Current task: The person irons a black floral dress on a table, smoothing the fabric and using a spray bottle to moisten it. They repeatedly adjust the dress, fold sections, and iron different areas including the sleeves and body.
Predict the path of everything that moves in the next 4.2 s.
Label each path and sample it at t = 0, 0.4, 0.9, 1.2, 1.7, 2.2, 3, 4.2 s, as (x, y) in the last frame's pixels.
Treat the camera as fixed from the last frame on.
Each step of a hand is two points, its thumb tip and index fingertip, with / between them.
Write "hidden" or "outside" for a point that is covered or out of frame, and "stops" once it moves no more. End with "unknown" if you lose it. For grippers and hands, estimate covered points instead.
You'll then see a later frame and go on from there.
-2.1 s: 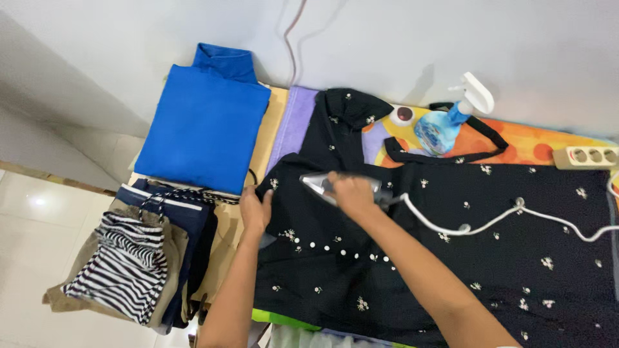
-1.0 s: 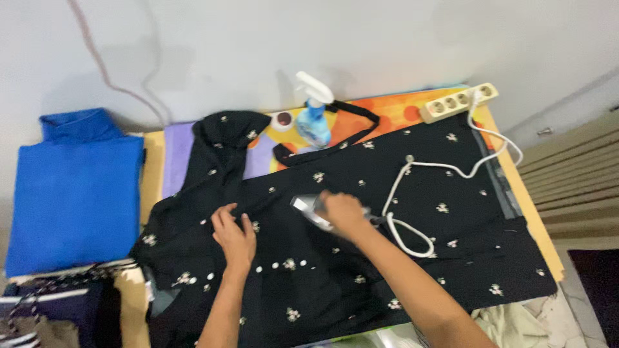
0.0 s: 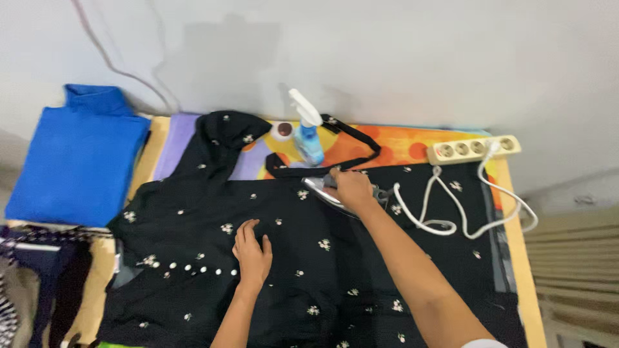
grey clothes iron: (340, 192) (292, 193) (306, 201) (413, 203) (394, 252) (479, 247) (455, 127) (412, 121)
left hand: (265, 237)/(256, 221) (237, 244)/(226, 229) (256, 233)/(246, 217) (287, 230)/(280, 212) (307, 231)/(302, 213) (330, 228)/(329, 210) (318, 220)/(316, 204) (314, 213)/(314, 200)
right hand: (323, 195)/(332, 183) (274, 196)/(281, 181) (291, 198)/(301, 186) (405, 188)/(418, 184) (395, 239)/(402, 236) (477, 231)/(494, 232) (463, 136)/(470, 121) (444, 165)/(449, 151)

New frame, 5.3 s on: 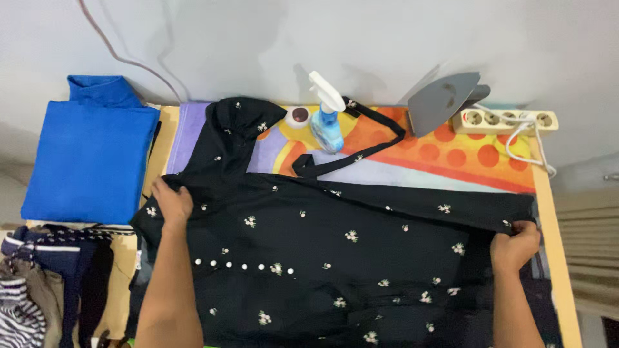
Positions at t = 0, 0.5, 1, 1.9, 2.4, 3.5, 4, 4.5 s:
black floral dress: (339, 256) (332, 268) (332, 281) (326, 283) (328, 285) (320, 279) (324, 277) (346, 262)
left hand: (185, 187)/(157, 174) (137, 175)/(138, 175) (139, 226)/(135, 226) (162, 245)/(147, 236) (142, 249)/(132, 240) (274, 263)/(274, 250) (342, 263)/(349, 260) (351, 214)/(347, 185)
right hand: (510, 234)/(514, 228) (534, 254)/(538, 233) (522, 288)/(534, 271) (283, 273)/(272, 258) (285, 269)/(280, 255) (338, 275)/(350, 256) (495, 277)/(510, 277) (540, 169)/(547, 152)

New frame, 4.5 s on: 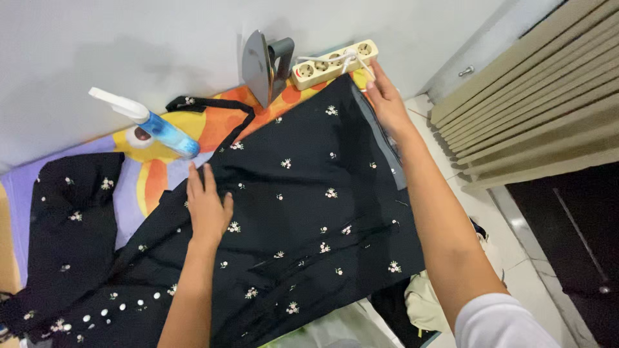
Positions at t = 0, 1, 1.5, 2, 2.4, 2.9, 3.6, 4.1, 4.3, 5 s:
left hand: (231, 196)/(214, 171) (318, 228)/(317, 222) (163, 239)/(148, 226) (157, 232)/(152, 231) (173, 236)/(165, 232) (152, 217)/(141, 224) (97, 263)/(76, 263) (85, 312)/(44, 342) (59, 319)/(42, 334) (72, 336)/outside
right hand: (370, 89)/(372, 73) (386, 148)/(401, 142) (343, 95)/(351, 88) (357, 74)/(358, 75) (350, 99)/(358, 96) (360, 66)/(364, 65) (320, 141)/(324, 130) (381, 184)/(402, 172) (396, 182)/(414, 176) (426, 177)/(432, 171)

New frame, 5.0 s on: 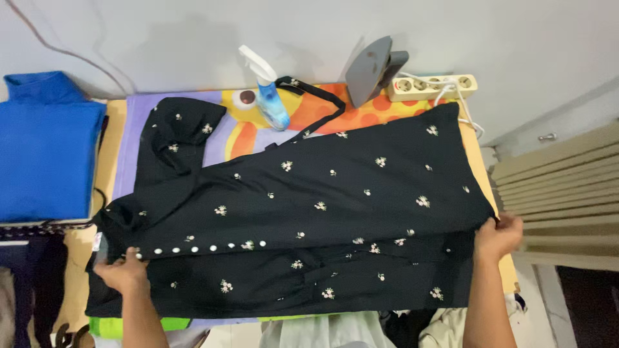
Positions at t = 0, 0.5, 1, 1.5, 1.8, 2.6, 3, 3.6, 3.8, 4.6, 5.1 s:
black floral dress: (295, 224) (293, 223) (304, 226) (296, 225) (299, 233) (285, 222) (292, 233) (295, 247) (293, 249) (272, 236) (285, 247)
left hand: (135, 249)/(107, 253) (114, 225)/(101, 224) (130, 179)/(126, 179) (147, 160)/(137, 157) (145, 156)/(141, 157) (114, 167)/(116, 168) (95, 182)/(96, 186) (100, 222)/(100, 227) (100, 232)/(95, 236) (83, 258)/(78, 253) (97, 212)/(96, 206)
right hand: (492, 218)/(501, 214) (402, 179)/(408, 174) (258, 170)/(259, 165) (324, 175)/(326, 172) (405, 168)/(410, 165) (427, 114)/(425, 109) (453, 151)/(455, 148) (464, 252)/(461, 244) (445, 251)/(451, 241) (184, 170)/(177, 158) (205, 276)/(202, 279)

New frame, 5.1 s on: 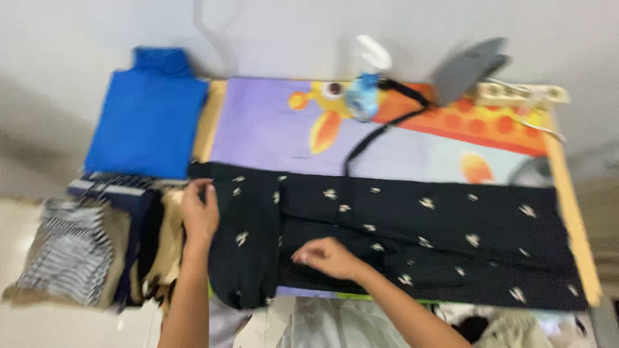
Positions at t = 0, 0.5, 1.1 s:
black floral dress: (377, 237) (367, 234) (364, 245)
left hand: (212, 186)/(210, 181) (392, 247)/(396, 234) (450, 259)/(463, 240)
right hand: (305, 256)/(301, 259) (531, 240)/(559, 229) (544, 204)/(554, 200)

